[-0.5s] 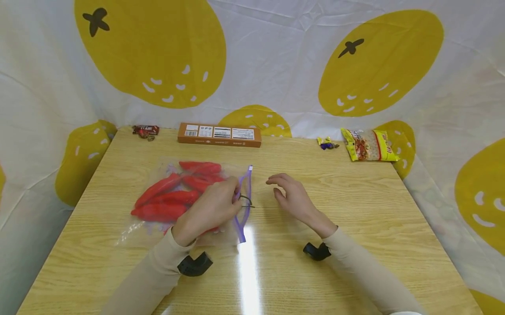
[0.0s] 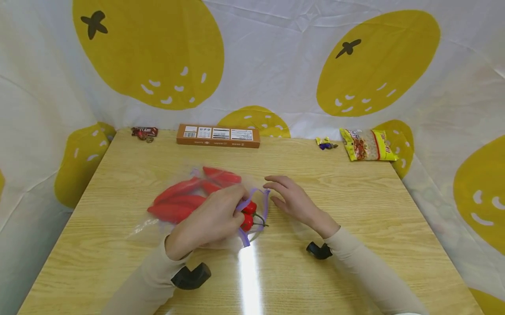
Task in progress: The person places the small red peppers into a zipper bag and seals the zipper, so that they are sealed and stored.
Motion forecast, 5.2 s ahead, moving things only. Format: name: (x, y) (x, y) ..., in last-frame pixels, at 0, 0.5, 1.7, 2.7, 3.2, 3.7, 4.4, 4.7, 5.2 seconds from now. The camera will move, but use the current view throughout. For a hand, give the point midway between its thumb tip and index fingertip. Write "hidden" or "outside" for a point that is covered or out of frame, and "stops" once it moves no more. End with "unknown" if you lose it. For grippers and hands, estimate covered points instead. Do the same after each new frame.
clear zipper bag of red peppers: (204, 205) (226, 210) (256, 181) (256, 183) (257, 184) (256, 185) (255, 184) (256, 186) (262, 185)
left hand: (242, 210) (245, 213) (191, 148) (259, 128) (325, 155) (312, 152) (278, 142) (285, 149) (261, 148)
right hand: (268, 194) (284, 192) (332, 153) (331, 149) (327, 152) (325, 151) (330, 147) (319, 151) (324, 150)

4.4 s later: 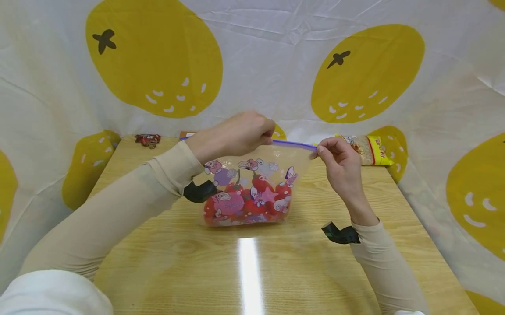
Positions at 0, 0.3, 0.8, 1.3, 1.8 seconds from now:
clear zipper bag of red peppers: (249, 182) (249, 184) (255, 183) (260, 180) (260, 180)
left hand: (269, 143) (276, 149) (254, 148) (210, 144) (210, 143)
right hand: (317, 147) (307, 151) (313, 150) (319, 146) (318, 140)

